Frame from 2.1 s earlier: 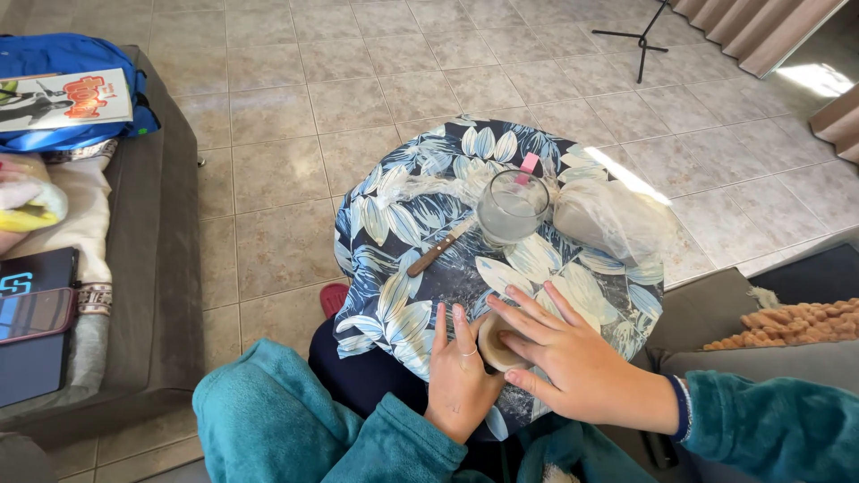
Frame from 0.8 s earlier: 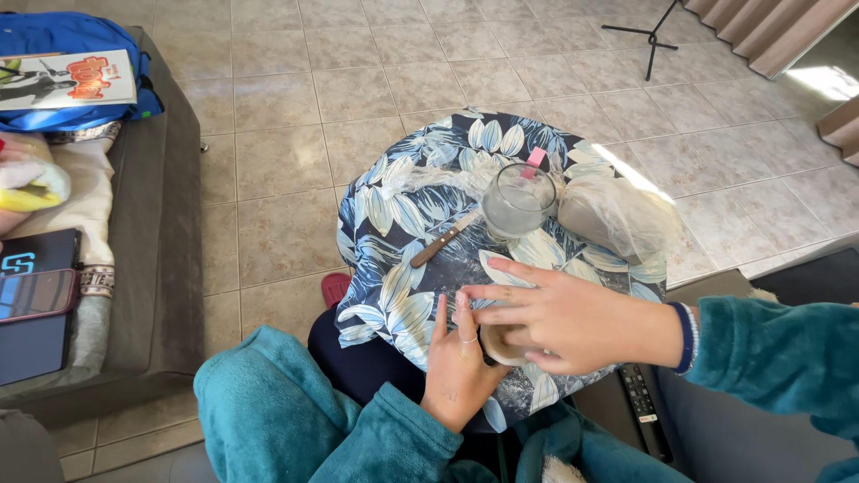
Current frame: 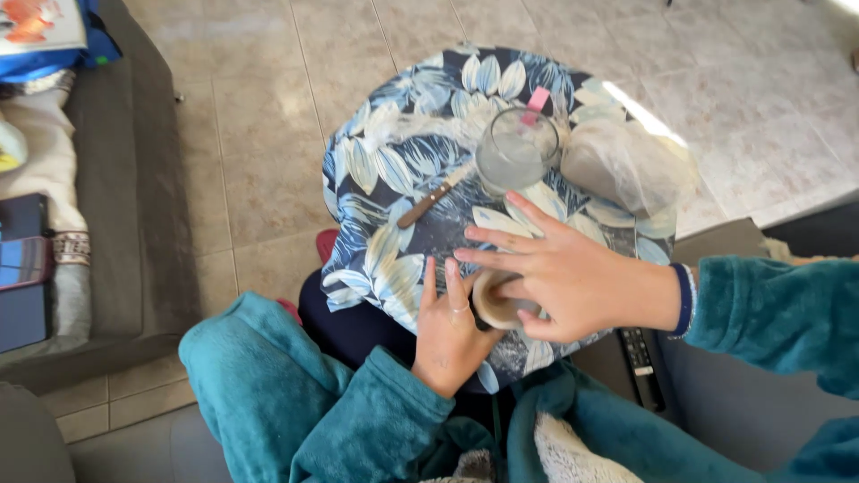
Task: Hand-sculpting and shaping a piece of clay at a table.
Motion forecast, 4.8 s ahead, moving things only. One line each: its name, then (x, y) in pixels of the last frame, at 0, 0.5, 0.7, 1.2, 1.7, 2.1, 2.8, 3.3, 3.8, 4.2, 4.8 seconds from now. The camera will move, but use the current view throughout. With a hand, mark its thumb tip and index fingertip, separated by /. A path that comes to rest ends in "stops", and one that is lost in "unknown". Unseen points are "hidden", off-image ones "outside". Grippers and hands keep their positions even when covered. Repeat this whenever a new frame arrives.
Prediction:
left hand: (511, 317)/(465, 256) (518, 311)/(445, 252) (526, 317)/(442, 248) (518, 298)/(447, 240) (520, 305)/(455, 239) (516, 307)/(488, 256) (505, 290)/(438, 223) (467, 257)/(474, 235) (485, 283)/(461, 236) (438, 258)/(449, 228) (458, 252)/(486, 243)
right hand: (531, 316)/(511, 308) (537, 302)/(506, 309) (553, 307)/(517, 291) (513, 342)/(495, 309) (551, 331)/(505, 317) (555, 280)/(511, 290) (555, 256)/(519, 228) (503, 280)/(493, 250) (497, 288)/(490, 253) (523, 295)/(512, 275) (504, 275)/(490, 237)

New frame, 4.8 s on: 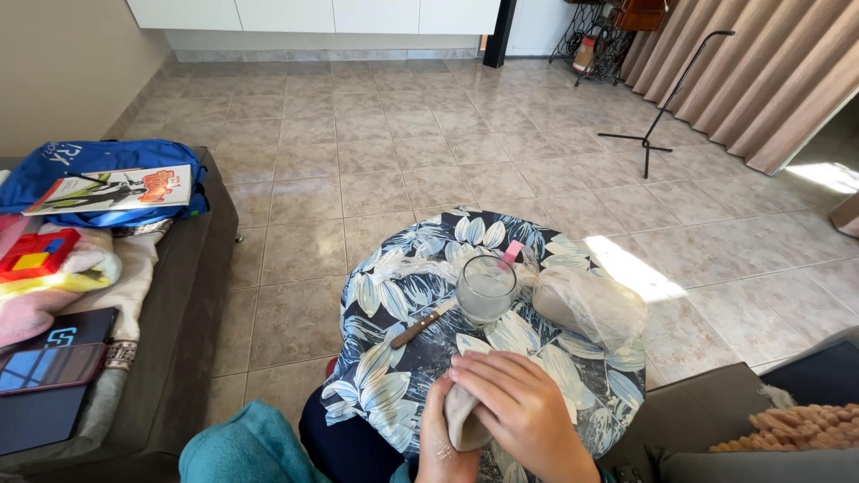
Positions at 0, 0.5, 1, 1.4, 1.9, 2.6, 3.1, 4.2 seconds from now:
small clay cup: (470, 416) (471, 416) (479, 415) (467, 419) (465, 416) (465, 404) (466, 411) (437, 397)
left hand: (442, 377)/(470, 369) (445, 391)/(463, 390) (437, 388)/(419, 328) (458, 385)/(462, 369) (451, 406)/(454, 385) (437, 378)/(456, 350) (443, 385)/(469, 373) (384, 378)/(421, 353)
right hand: (471, 400)/(455, 364) (463, 393)/(461, 356) (481, 401)/(478, 370) (474, 403)/(463, 385) (466, 389)/(476, 346) (478, 395)/(465, 370) (472, 393)/(477, 334) (474, 454)/(435, 391)

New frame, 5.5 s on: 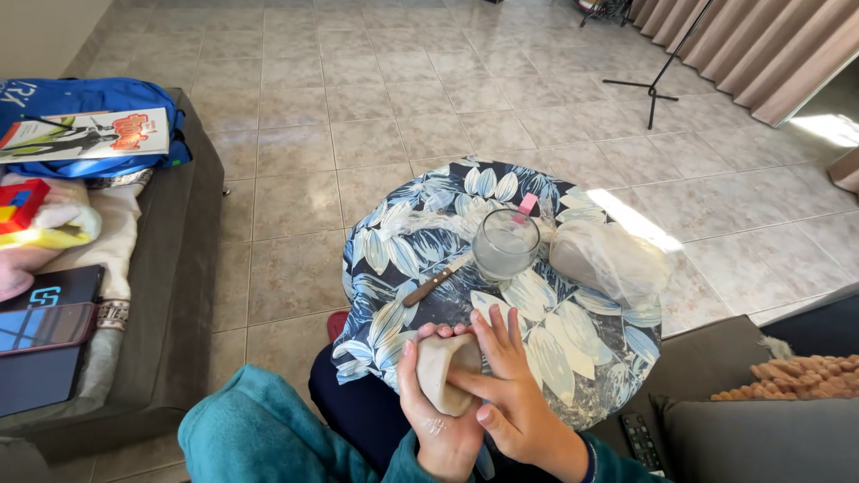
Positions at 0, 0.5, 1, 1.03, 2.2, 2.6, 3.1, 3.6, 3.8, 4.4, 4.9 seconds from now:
small clay cup: (448, 372) (465, 364) (484, 336) (472, 341) (470, 377) (472, 376) (488, 362) (457, 358) (454, 367) (453, 372) (442, 356)
left hand: (405, 346)/(430, 330) (440, 387)/(450, 326) (427, 329)/(463, 304) (423, 330)/(460, 306) (443, 399)/(458, 360) (447, 387)/(461, 359) (494, 412)/(485, 350) (415, 332)/(448, 321) (411, 335)/(437, 338) (418, 346)/(439, 352) (397, 336)/(427, 327)
right hand: (483, 412)/(445, 367) (483, 405)/(455, 386) (485, 369)/(479, 344) (476, 378)/(471, 349) (499, 406)/(467, 376) (500, 411)/(472, 344) (509, 391)/(478, 350) (464, 405)/(455, 369) (476, 403)/(459, 355) (497, 403)/(444, 389) (491, 374)/(488, 331)

